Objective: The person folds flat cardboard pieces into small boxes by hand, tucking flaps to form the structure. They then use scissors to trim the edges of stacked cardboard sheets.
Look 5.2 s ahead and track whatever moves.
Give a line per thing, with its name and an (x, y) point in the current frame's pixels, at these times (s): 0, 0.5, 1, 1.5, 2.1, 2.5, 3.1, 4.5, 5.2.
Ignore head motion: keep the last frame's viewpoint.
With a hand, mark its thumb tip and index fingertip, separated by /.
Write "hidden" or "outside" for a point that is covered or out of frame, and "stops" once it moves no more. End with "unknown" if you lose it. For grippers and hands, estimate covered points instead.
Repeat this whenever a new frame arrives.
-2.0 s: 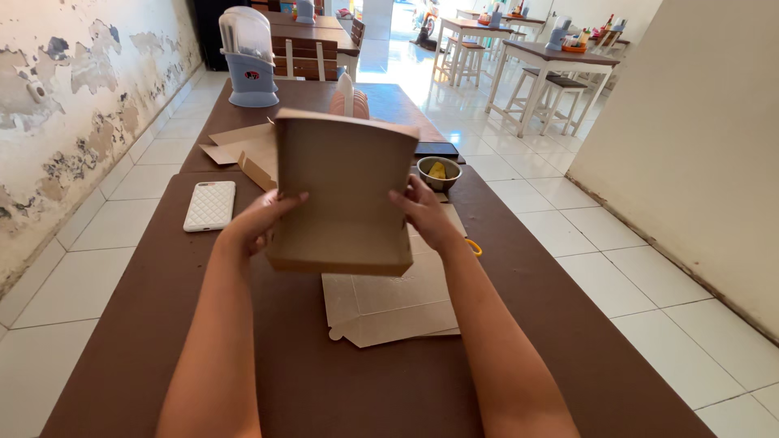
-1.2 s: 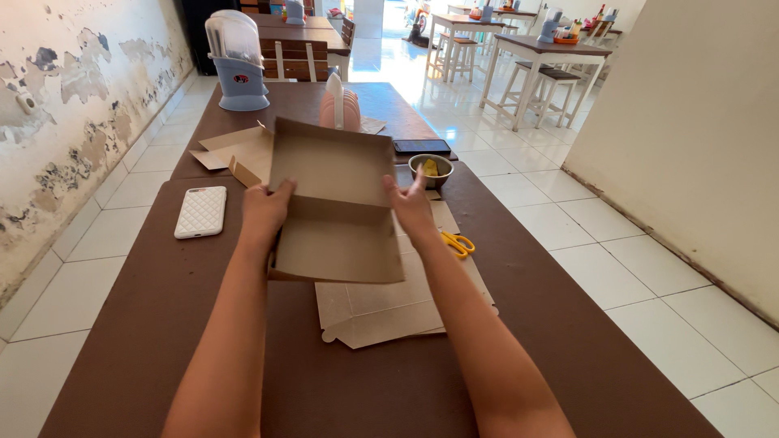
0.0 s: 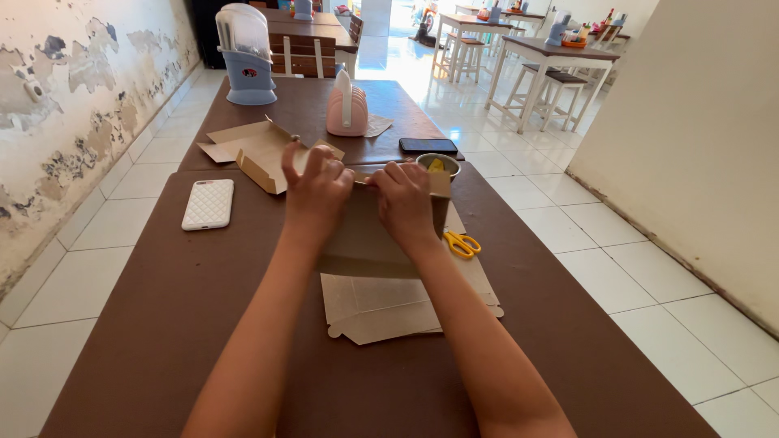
brown cardboard box: (371, 225) (364, 224) (359, 230) (353, 230) (351, 227) (350, 226) (348, 223) (390, 195) (341, 194)
left hand: (344, 178)/(348, 176) (334, 178)/(342, 171) (328, 171)/(335, 170) (314, 177)/(324, 179) (304, 178)/(315, 175) (297, 178)/(310, 174) (293, 176)/(306, 173) (327, 204)/(285, 205) (320, 201)/(316, 201)
right hand: (376, 184)/(373, 183) (379, 182)/(377, 182) (378, 185)/(376, 186) (377, 190)/(378, 189) (393, 185)/(387, 187) (400, 186)/(394, 192) (409, 192)/(398, 190) (437, 171)/(471, 169) (362, 224)/(350, 179)

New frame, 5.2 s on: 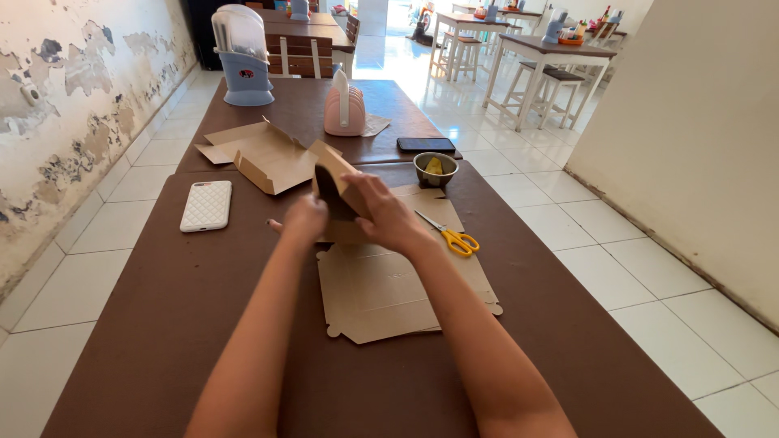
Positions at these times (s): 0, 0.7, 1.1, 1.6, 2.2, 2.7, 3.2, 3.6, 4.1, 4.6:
brown cardboard box: (341, 195) (372, 196) (356, 190) (353, 186) (364, 203) (397, 176) (388, 191) (381, 200) stops
left hand: (320, 202)/(316, 202) (377, 223)/(368, 188) (355, 212)/(357, 183) (358, 214)/(340, 181) (318, 188)/(326, 193) (260, 215)/(232, 191) (235, 227)/(217, 205) (237, 220)/(223, 210) (266, 236)/(257, 246) (160, 236)/(166, 250)
right hand: (362, 224)/(350, 180) (390, 200)/(401, 164) (378, 213)/(371, 174) (364, 225)/(369, 178) (418, 188)/(417, 168) (432, 180)/(443, 184) (383, 229)/(384, 196) (375, 244)/(355, 205) (300, 281)/(294, 264) (295, 221)/(285, 205)

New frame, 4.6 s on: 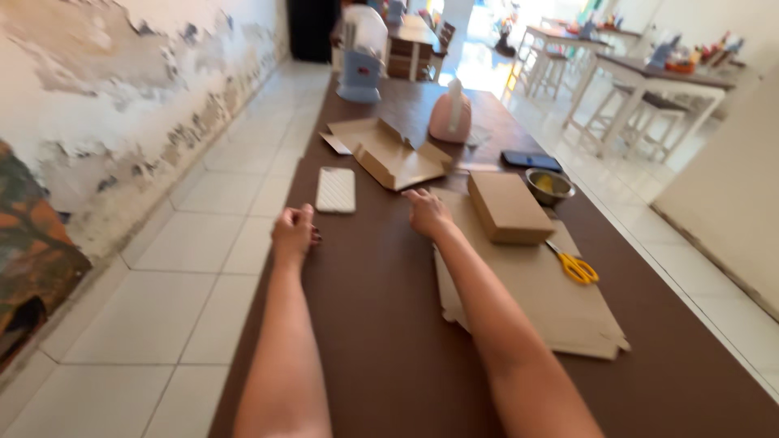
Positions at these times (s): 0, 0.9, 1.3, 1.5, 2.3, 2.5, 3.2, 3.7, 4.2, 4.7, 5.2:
brown cardboard box: (508, 207) (508, 207) (510, 205) (497, 194) (460, 155) stops
brown cardboard box blank with flaps: (387, 152) (352, 201) (353, 209) (355, 207) (350, 207) (349, 207) (354, 166) (419, 164) (411, 170) (400, 162) (404, 155)
left hand: (308, 207)/(308, 220) (282, 186)/(310, 205) (328, 222)/(312, 217) (332, 222)/(313, 216) (329, 218)/(311, 216) (328, 207)/(310, 215) (311, 193)/(305, 166) (396, 199)/(379, 165) (500, 305)/(483, 284) (510, 275)/(493, 267) (499, 224)/(495, 221)
right hand: (415, 212)/(406, 195) (353, 263)/(337, 233) (515, 252)/(536, 206) (506, 235)/(514, 209) (487, 224)/(481, 184) (486, 226)/(481, 187) (469, 224)/(469, 206) (498, 231)/(491, 237) (496, 247)/(496, 240) (511, 240)/(508, 231) (531, 202)/(525, 194)

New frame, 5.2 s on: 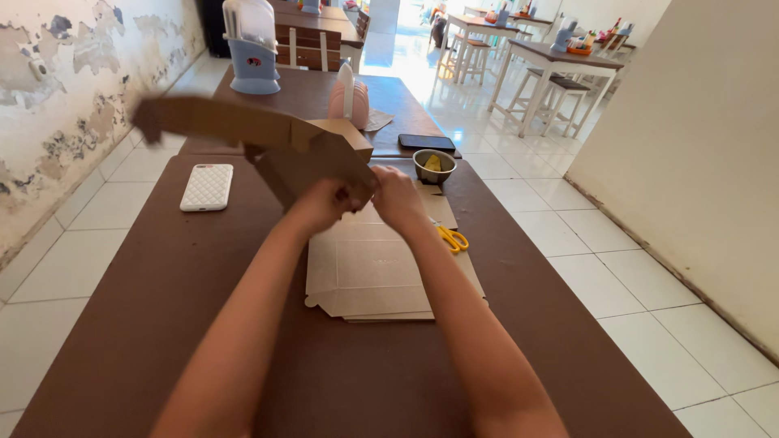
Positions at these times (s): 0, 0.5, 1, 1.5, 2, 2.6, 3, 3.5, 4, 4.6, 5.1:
brown cardboard box blank with flaps: (274, 146) (275, 194) (286, 164) (282, 174) (280, 179) (274, 179) (269, 183) (277, 175) (334, 180) (332, 209) (309, 188)
left hand: (355, 204)/(353, 202) (351, 197)/(348, 196) (343, 194)/(348, 194) (342, 193)/(349, 191) (342, 193)/(348, 190) (339, 191)/(345, 199) (332, 189)/(340, 191) (336, 192)/(328, 180) (371, 225)/(368, 222) (358, 204)/(351, 196) (343, 161)/(328, 162)
right hand: (373, 179)/(368, 172) (368, 188)/(370, 185) (365, 194)/(366, 192) (361, 193)/(361, 189) (359, 192)/(359, 187) (345, 196)/(347, 192) (342, 198)/(345, 196) (350, 189)/(355, 177) (358, 200)/(378, 178) (358, 203)/(365, 172) (340, 213)/(366, 196)

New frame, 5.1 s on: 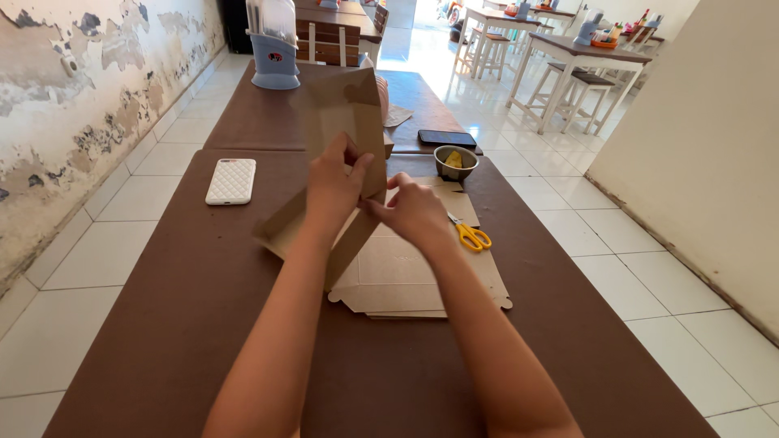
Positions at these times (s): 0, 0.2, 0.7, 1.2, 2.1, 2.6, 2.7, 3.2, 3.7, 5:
brown cardboard box blank with flaps: (335, 183) (337, 172) (347, 172) (345, 172) (355, 174) (353, 174) (353, 174) (354, 173) (357, 171) (284, 220)
left hand: (369, 156)/(354, 157) (381, 156)/(364, 153) (357, 151)/(345, 128) (359, 150)/(353, 132) (369, 161)/(369, 158) (366, 160)/(369, 167) (368, 159)/(371, 169) (370, 159)/(380, 169) (370, 161)/(372, 153) (340, 186)/(330, 188)
right hand: (365, 209)/(390, 191) (362, 209)/(397, 191) (394, 186)/(399, 172) (385, 181)/(383, 169) (379, 171)/(391, 168) (384, 165)/(393, 166) (383, 165)/(396, 167) (385, 164)/(403, 165) (385, 161)/(397, 163) (375, 175)/(372, 145)

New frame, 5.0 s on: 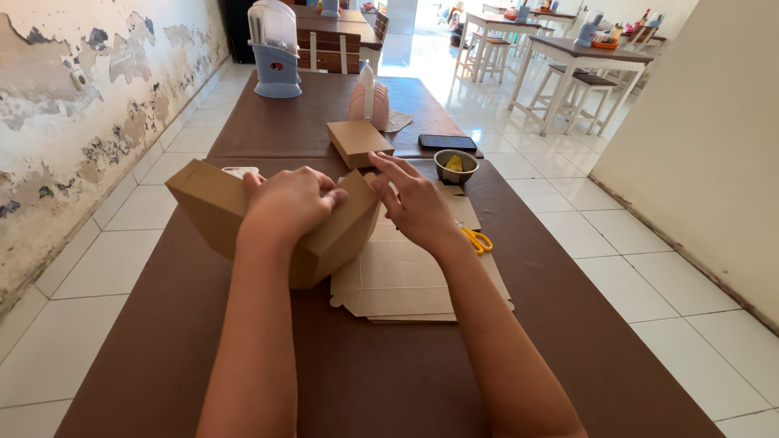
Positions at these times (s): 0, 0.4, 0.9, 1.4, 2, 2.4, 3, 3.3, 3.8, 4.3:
brown cardboard box blank with flaps: (286, 229) (289, 223) (279, 227) (279, 230) (279, 229) (282, 231) (379, 136) (403, 160) (371, 182) (314, 201)
left hand: (341, 194)/(332, 196) (343, 200)/(339, 198) (336, 182)/(335, 191) (337, 182)/(330, 195) (338, 180)/(336, 186) (346, 185)/(343, 183) (403, 195)/(417, 179) (410, 242)/(417, 236) (382, 225)/(389, 209) (317, 152)/(327, 158)
right hand: (376, 183)/(372, 154) (379, 187)/(381, 159) (360, 190)/(353, 167) (364, 196)/(345, 191) (359, 202)/(353, 198) (349, 196)/(371, 170) (464, 139)/(487, 127) (472, 169)/(496, 128) (461, 159)/(454, 142) (410, 176)/(389, 160)

